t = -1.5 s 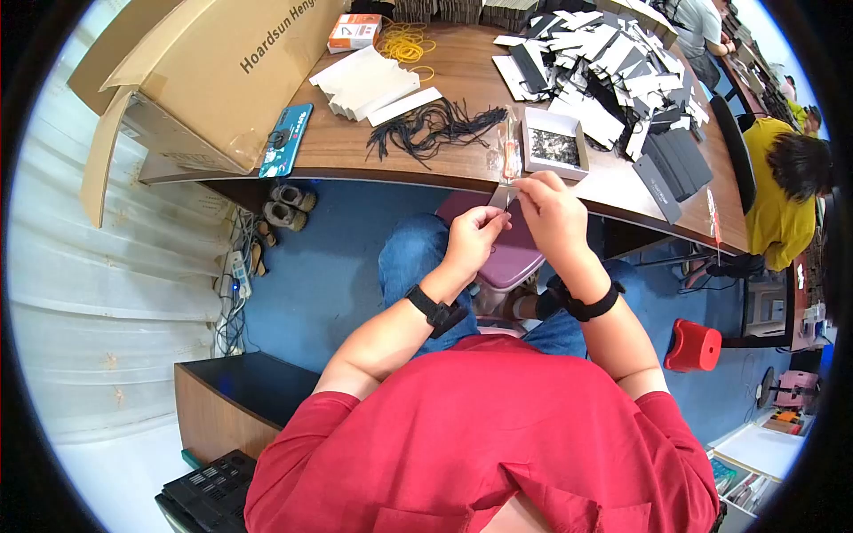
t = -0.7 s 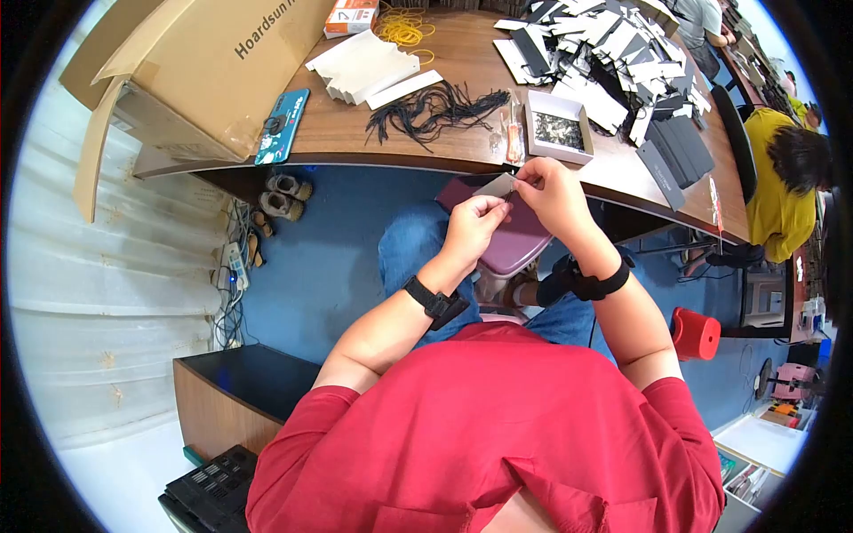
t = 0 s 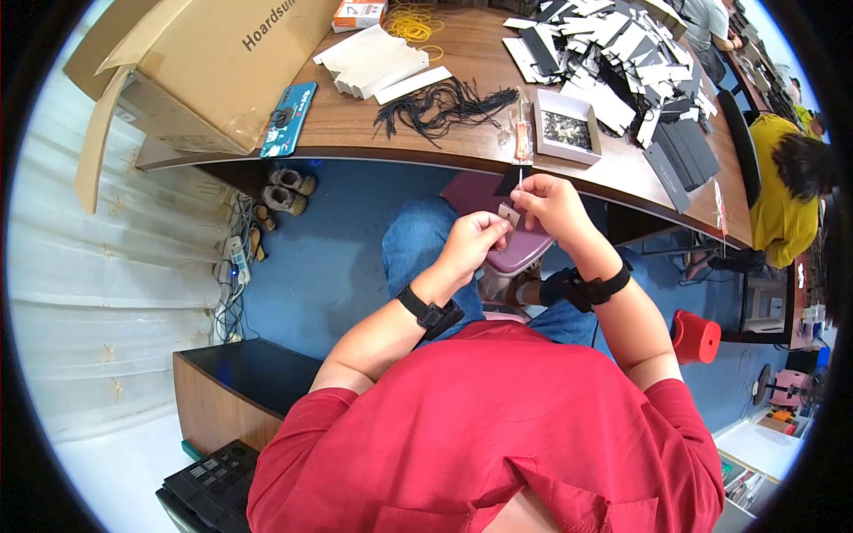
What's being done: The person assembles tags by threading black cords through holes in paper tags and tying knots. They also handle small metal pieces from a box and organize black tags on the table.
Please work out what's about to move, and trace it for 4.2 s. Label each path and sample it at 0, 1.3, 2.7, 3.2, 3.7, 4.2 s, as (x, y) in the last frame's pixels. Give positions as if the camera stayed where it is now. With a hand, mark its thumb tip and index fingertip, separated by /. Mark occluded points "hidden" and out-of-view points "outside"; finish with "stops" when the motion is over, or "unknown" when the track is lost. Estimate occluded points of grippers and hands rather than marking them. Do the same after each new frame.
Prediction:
pale paper tag with black cord: (508, 216) hidden (554, 239) (614, 120) hidden hidden
left hand: (506, 224)/(510, 229) (492, 218)/(507, 221) (557, 252)/(556, 255) (585, 154)/(563, 99) (625, 228)/(629, 194) (600, 264)/(607, 249)
right hand: (513, 196)/(516, 198) (510, 227)/(498, 213) (583, 195)/(580, 199) (663, 119)/(654, 131) (632, 77)/(626, 57) (577, 111)/(561, 105)

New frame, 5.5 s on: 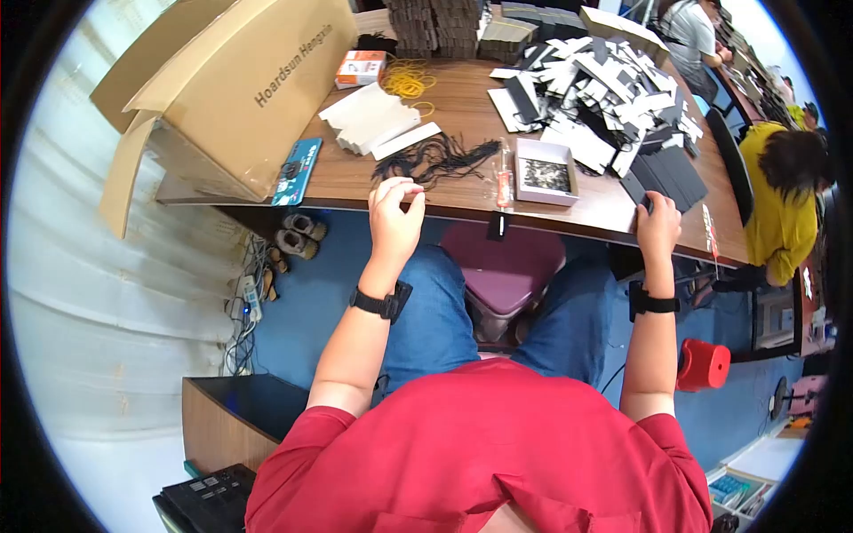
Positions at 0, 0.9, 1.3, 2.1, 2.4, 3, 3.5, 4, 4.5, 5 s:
pale paper tag: (405, 140) (405, 140) (405, 140) (400, 140) (427, 170) (493, 250) (494, 262) (492, 251) (494, 243) (497, 227)
left hand: (418, 196)/(416, 191) (425, 171)/(414, 150) (460, 183)/(457, 167) (387, 154)/(378, 151) (372, 142)/(368, 144) (470, 252)/(476, 252) (492, 258)/(494, 255) (491, 245)/(493, 241) (492, 232)/(489, 231) (418, 203)/(416, 198)
right hand: (643, 207)/(652, 194) (643, 202)/(660, 183) (642, 200)/(662, 177) (551, 202)/(548, 180) (531, 191)/(522, 183) (511, 246)/(500, 218) (503, 250)/(507, 253) (502, 238)/(501, 240) (508, 233)/(511, 233) (518, 223)/(519, 232)

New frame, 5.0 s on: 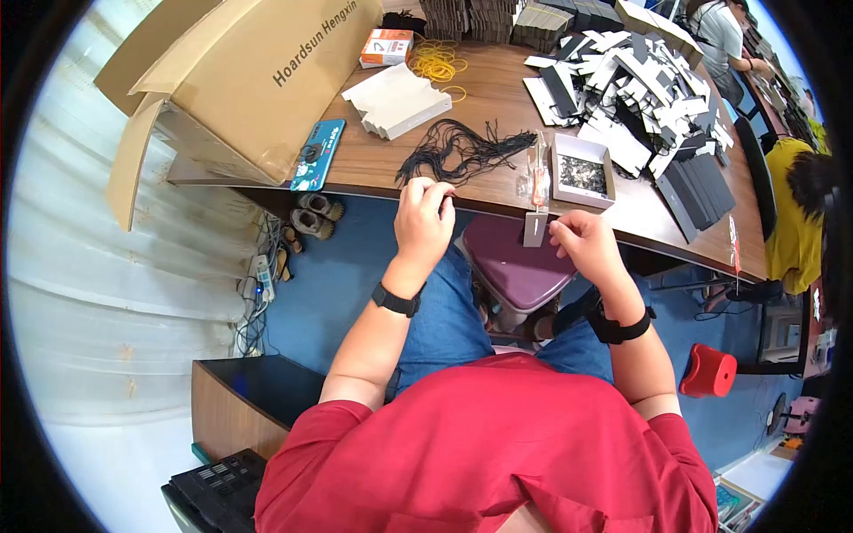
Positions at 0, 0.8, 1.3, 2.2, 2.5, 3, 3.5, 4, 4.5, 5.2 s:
black cord: hidden (493, 205) (685, 296) (548, 255) (547, 258) (544, 263) hidden hidden hidden hidden
left hand: (450, 197)/(448, 192) (477, 199)/(479, 194) (438, 156)/(440, 151) (547, 268)/(547, 265) (588, 296)/(591, 289) (540, 267)/(541, 266) (533, 263)/(535, 258) (571, 338)/(572, 333) (575, 347)/(577, 342) (575, 338)/(572, 338)
right hand: (554, 225)/(553, 233) (509, 208)/(507, 210) (717, 277)/(706, 277) (548, 241)/(552, 246) (531, 276)/(526, 269) (526, 299)/(524, 293) (534, 276)/(536, 273) (531, 280)/(528, 277) (522, 257)/(522, 262) (527, 241)/(521, 253)

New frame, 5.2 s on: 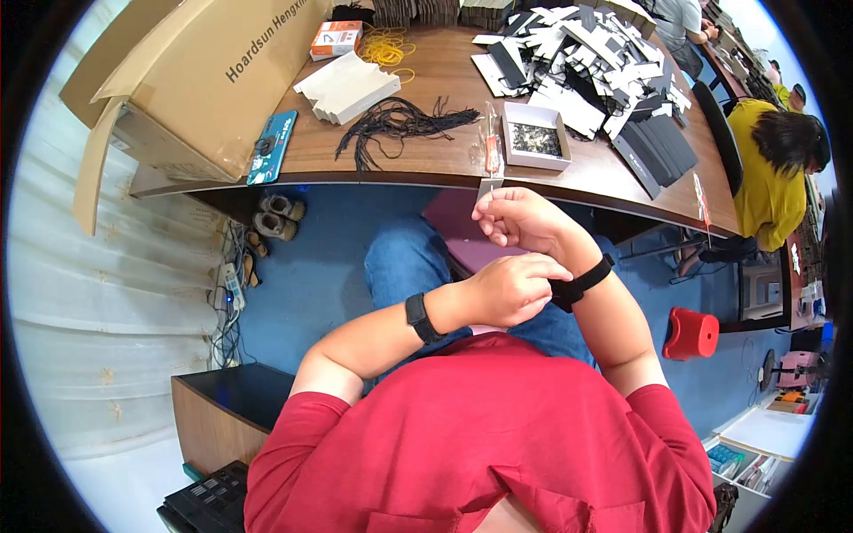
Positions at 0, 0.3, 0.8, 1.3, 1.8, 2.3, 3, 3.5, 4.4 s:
black cord: hidden hidden (490, 196) (498, 212) (500, 212) (485, 245) (495, 231) (491, 237) (499, 214)
small metal pin: hidden hidden hidden (525, 137) (529, 122) (497, 240) (500, 231) (494, 234) (500, 212)
left hand: (545, 298)/(542, 298) (543, 304)/(547, 298) (485, 200)/(489, 202) (493, 214)/(499, 213) (499, 217)/(503, 213) (478, 254)/(483, 246) (487, 237)/(492, 232) (487, 244)/(493, 236) (495, 214)/(496, 214)
right hand: (483, 205)/(478, 217) (483, 195)/(477, 205) (527, 141)/(530, 141) (533, 139)/(530, 140) (532, 125)/(528, 126) (507, 236)/(498, 231) (509, 231)/(500, 223) (500, 234)/(492, 226) (507, 214)/(507, 211)

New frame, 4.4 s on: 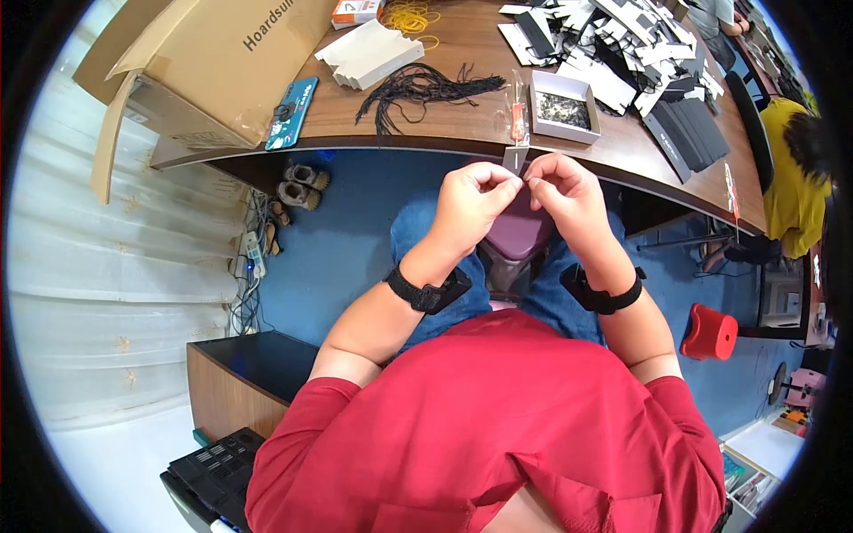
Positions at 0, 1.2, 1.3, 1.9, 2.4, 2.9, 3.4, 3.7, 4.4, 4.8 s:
black cord: (522, 181) (489, 146) (481, 142) (450, 158) (491, 154) (448, 137) (486, 207) (502, 200) (515, 186) (509, 190)
left hand: (518, 182)/(519, 181) (479, 147)/(489, 148) (469, 144)/(479, 147) (447, 159)/(450, 160) (485, 152)/(489, 154) (445, 138)/(446, 138) (469, 155)/(471, 159) (497, 172)/(504, 176) (507, 188)/(510, 188) (507, 188)/(510, 188)
right hand: (531, 183)/(531, 179) (484, 244)/(478, 240) (487, 239)/(488, 247) (587, 211)/(584, 215) (494, 237)/(490, 240) (558, 217)/(553, 219) (547, 219)/(533, 209) (516, 200)/(517, 195) (524, 190)/(526, 185) (534, 195)/(529, 166)

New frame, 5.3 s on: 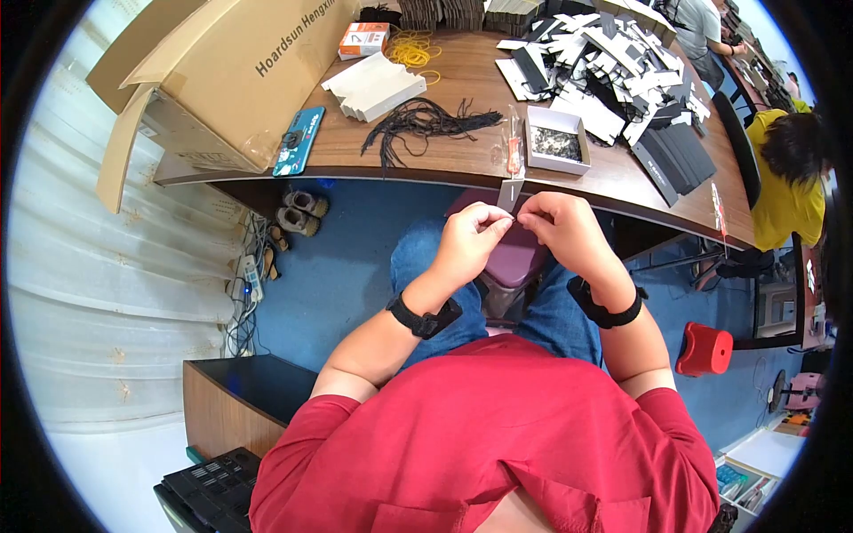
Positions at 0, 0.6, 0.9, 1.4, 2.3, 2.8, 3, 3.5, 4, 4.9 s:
right hand: (524, 220)/(526, 218) (533, 221)/(538, 219) (525, 233)/(528, 232) (528, 226)/(530, 223) (527, 219)/(534, 237) (519, 229)/(519, 223) (517, 227)/(522, 224) (522, 222)/(520, 212) (528, 222)/(531, 216) (532, 227)/(532, 214)

